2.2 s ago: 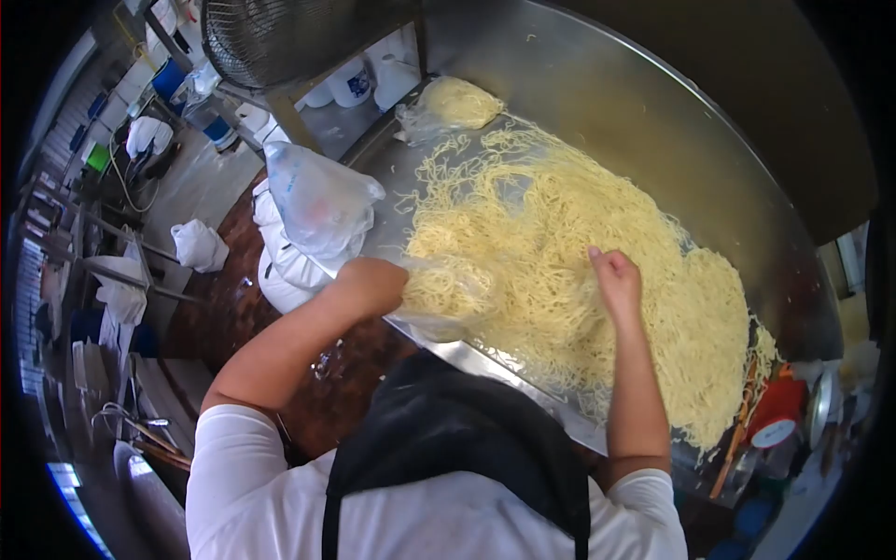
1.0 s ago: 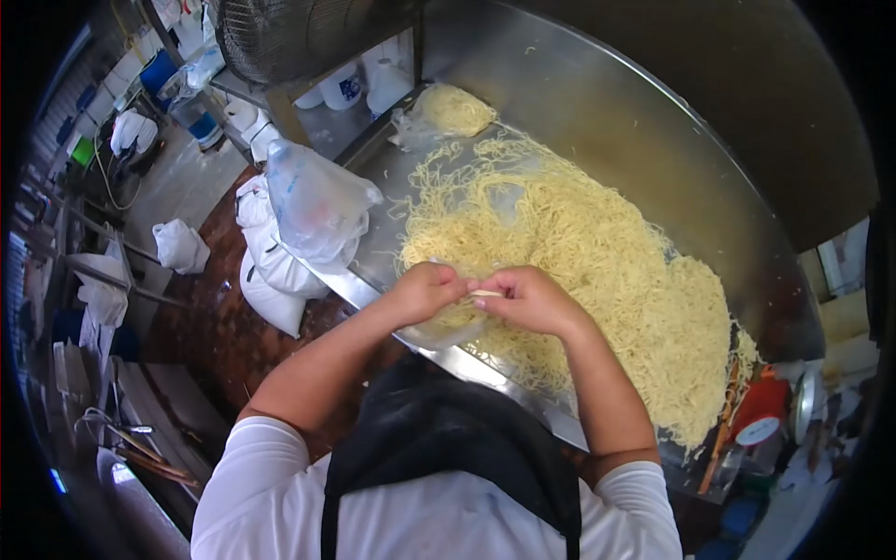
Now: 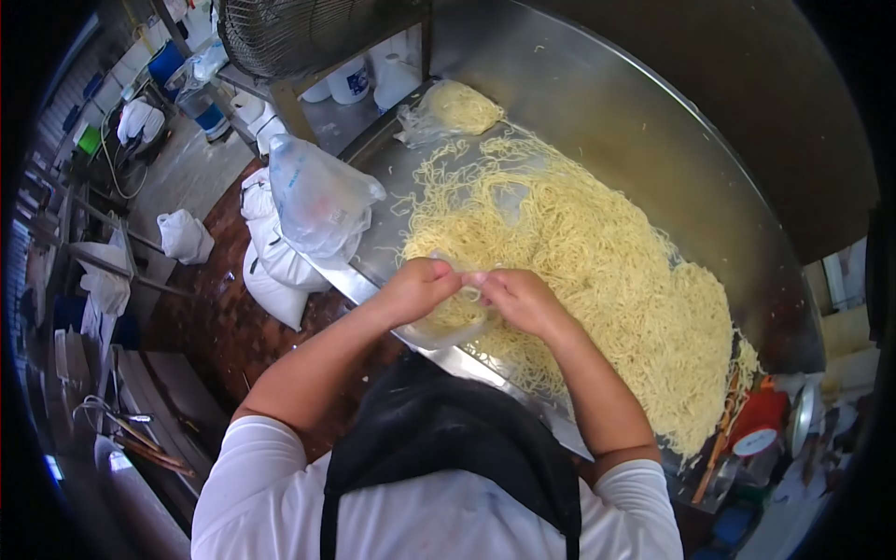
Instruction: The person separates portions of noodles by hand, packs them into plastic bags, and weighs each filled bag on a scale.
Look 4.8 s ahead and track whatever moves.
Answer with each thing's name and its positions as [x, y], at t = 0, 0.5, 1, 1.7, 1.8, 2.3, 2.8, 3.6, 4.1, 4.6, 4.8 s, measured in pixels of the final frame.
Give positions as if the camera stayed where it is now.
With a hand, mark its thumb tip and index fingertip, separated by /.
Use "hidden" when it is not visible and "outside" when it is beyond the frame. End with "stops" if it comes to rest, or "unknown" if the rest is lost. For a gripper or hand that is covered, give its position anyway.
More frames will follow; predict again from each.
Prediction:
clear plastic bag filled with noodles: [448, 314] [439, 312] [449, 304] [473, 342] [504, 377] [670, 482] [764, 459] [824, 436] [814, 436] stops
left hand: [464, 279]/[447, 298] [440, 285]/[453, 264] [443, 266]/[455, 269] [411, 298]/[419, 296] [445, 312]/[442, 318] [677, 448]/[668, 459] [802, 437]/[798, 443] unknown
right hand: [480, 280]/[489, 295] [447, 297]/[451, 299] [474, 281]/[480, 248] [535, 371]/[524, 354] [557, 407]/[549, 388] [678, 496]/[680, 481] [773, 468]/[775, 460] unknown

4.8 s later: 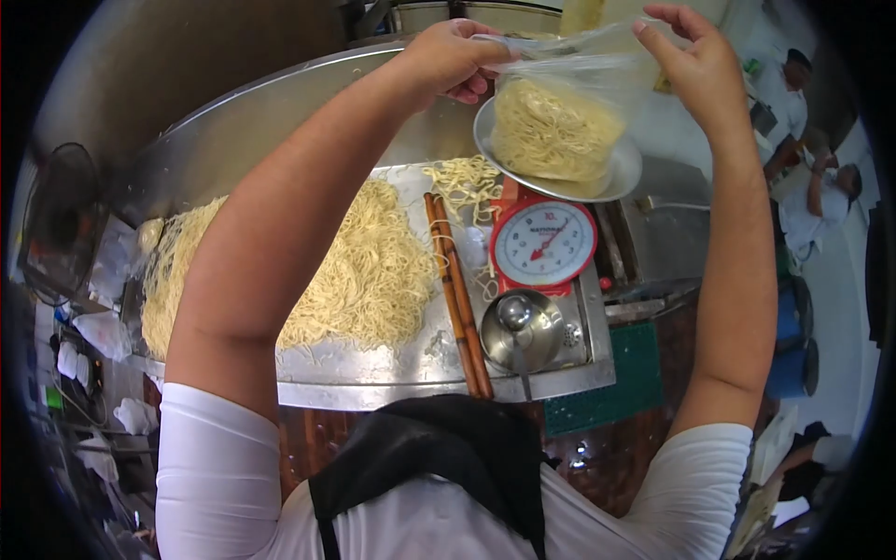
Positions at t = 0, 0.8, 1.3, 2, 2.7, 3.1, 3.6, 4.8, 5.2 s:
clear plastic bag filled with noodles: [560, 123] [564, 123] [561, 141] [556, 120] [553, 121] [553, 116] [557, 118] [455, 80] [283, 355]
small handful of yellow noodles: hidden hidden hidden outside [320, 88] [226, 198] hidden hidden hidden
left hand: [518, 58]/[503, 47] [512, 57]/[504, 46] [505, 69]/[547, 53] outside [301, 98]/[311, 112] [215, 209]/[228, 189] [256, 224]/[249, 201] [269, 345]/[266, 289] [279, 317]/[285, 313]
right hand: [644, 26]/[652, 15] [571, 28]/[578, 18] [556, 90]/[551, 83] [553, 36]/[570, 41] [565, 80]/[563, 78] [577, 72]/[566, 61] [636, 59]/[638, 48] outside [293, 302]/[287, 298]

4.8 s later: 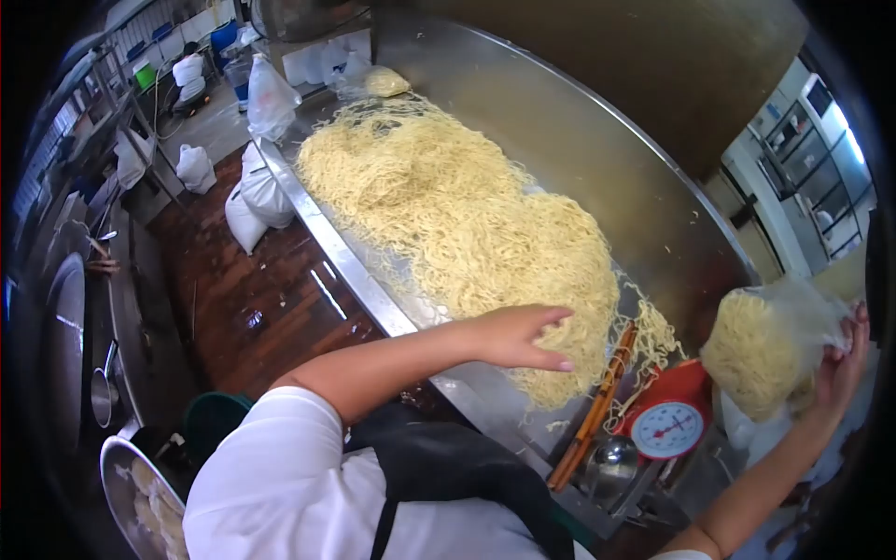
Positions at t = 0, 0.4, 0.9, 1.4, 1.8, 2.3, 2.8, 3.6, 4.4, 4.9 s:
clear plastic bag filled with noodles: [767, 344] [526, 364] [503, 369] [485, 369] [483, 365] [501, 396] [498, 371] [497, 357] [475, 355] [486, 367]
left hand: [566, 370]/[567, 311] [538, 329]/[530, 324] [491, 327]/[491, 336] [494, 320]/[494, 331] [498, 316]/[497, 323] [515, 340]/[517, 336] [495, 348]/[494, 336] [490, 352]/[494, 321] [485, 370]/[478, 364] [487, 344]/[486, 338]
right hand: [857, 319]/[855, 305] [600, 356]/[596, 347] [799, 421]/[725, 544] [772, 479]/[724, 542] [752, 530]/[734, 534] [490, 386]/[523, 347] [502, 342]/[506, 339] [504, 308]/[492, 311] [484, 372]/[476, 387] [514, 336]/[502, 344]

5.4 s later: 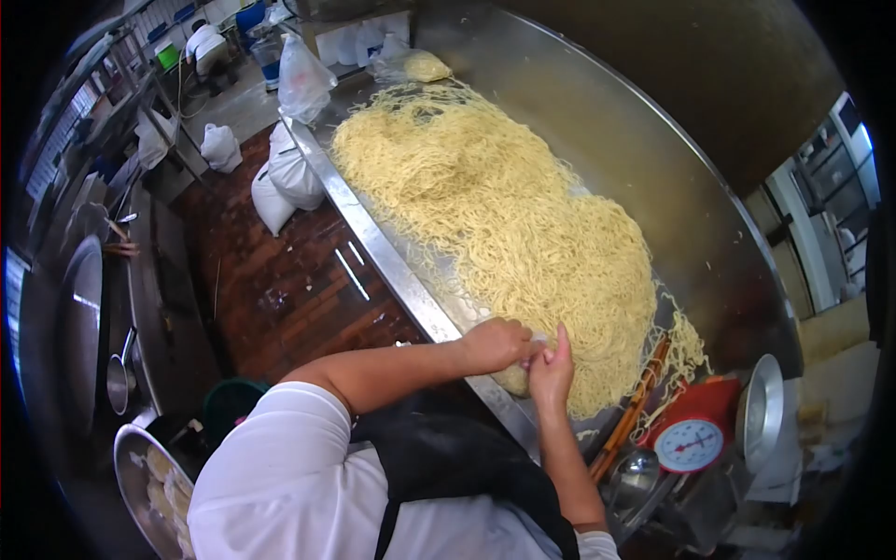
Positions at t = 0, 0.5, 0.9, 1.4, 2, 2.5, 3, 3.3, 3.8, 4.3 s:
clear plastic bag filled with noodles: [515, 370] [514, 371] [511, 360] [515, 379] [177, 468] [167, 513] [167, 513] hidden hidden hidden
left hand: [523, 357]/[533, 349] [523, 362]/[514, 361] [535, 355]/[526, 349] [493, 372]/[481, 377] [123, 469]/[121, 461] [182, 364]/[176, 335] [234, 212]/[236, 193] [257, 169]/[263, 159] [272, 76]/[268, 67] [281, 113]/[286, 123]
right hand: [535, 349]/[548, 330] [524, 358]/[529, 351] [541, 362]/[540, 353] [505, 370]/[498, 365] [258, 411]/[258, 399] [280, 365]/[287, 353] [306, 216]/[313, 214] [293, 168]/[296, 171] [331, 102]/[344, 93] [309, 62]/[315, 63]

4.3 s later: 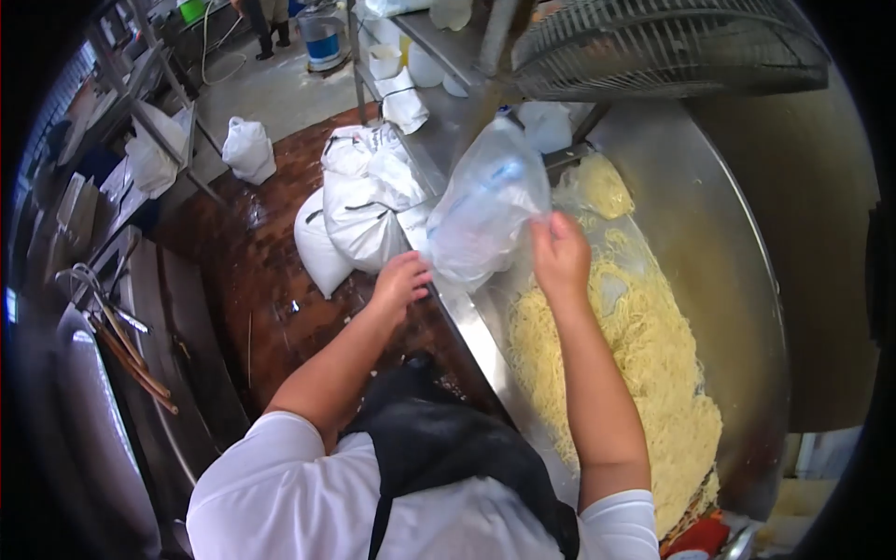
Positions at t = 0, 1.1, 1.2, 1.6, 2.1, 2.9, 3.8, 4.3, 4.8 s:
clear plastic bag with blue tab: [483, 217] [527, 378] [507, 372] [502, 369] [531, 373] [519, 383] [535, 383] [524, 389] [539, 381]
large bunch of yellow noodles: hidden [565, 326] [565, 326] [566, 309] [763, 294] [616, 352] [780, 361] [622, 369] [814, 370]
left hand: [425, 258]/[416, 253] [498, 340]/[504, 330] [478, 337]/[482, 329] [471, 337]/[468, 334] [518, 338]/[513, 336] [499, 362]/[496, 355] [517, 351]/[513, 347] [502, 367]/[500, 359] [526, 352]/[524, 344]
right hand: [534, 227]/[538, 224] [568, 395]/[580, 358] [563, 369]/[590, 330] [561, 318]/[575, 300] [787, 287]/[788, 273] [607, 354]/[619, 340] [805, 375]/[806, 330] [630, 353]/[645, 338] [850, 384]/[854, 365]

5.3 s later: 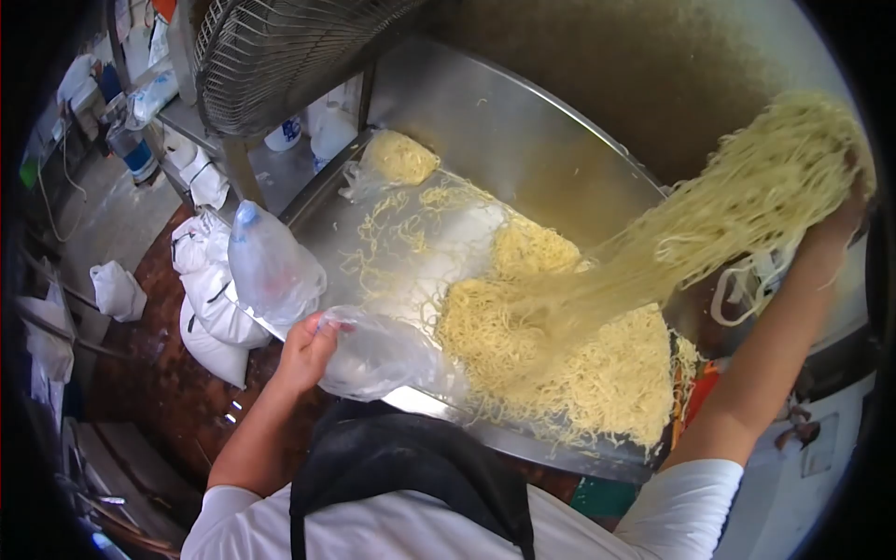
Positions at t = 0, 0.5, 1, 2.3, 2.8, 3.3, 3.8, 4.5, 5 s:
clear plastic bag with blue tab: [381, 357] [428, 283] [504, 207] [371, 343] [403, 356] [436, 360] [451, 349] [383, 335] [382, 342]
large bunch of yellow noodles: [763, 182] [491, 330] [578, 316] [401, 328] [434, 309] [458, 285] [434, 272] [395, 323] [391, 342]
left hand: [337, 325]/[349, 332] [376, 204]/[391, 216] [468, 154]/[478, 160] [344, 265]/[350, 253] [437, 313]/[439, 285] [452, 295]/[465, 250] [454, 276]/[462, 225] [346, 311]/[349, 292] [386, 278]/[397, 266]
right hand: [842, 156]/[823, 133] [494, 341]/[502, 317] [577, 313]/[575, 289] [436, 348]/[438, 322] [455, 339]/[452, 308] [627, 299]/[632, 292] [619, 334]/[622, 329] [433, 349]/[432, 323] [403, 319]/[394, 292]

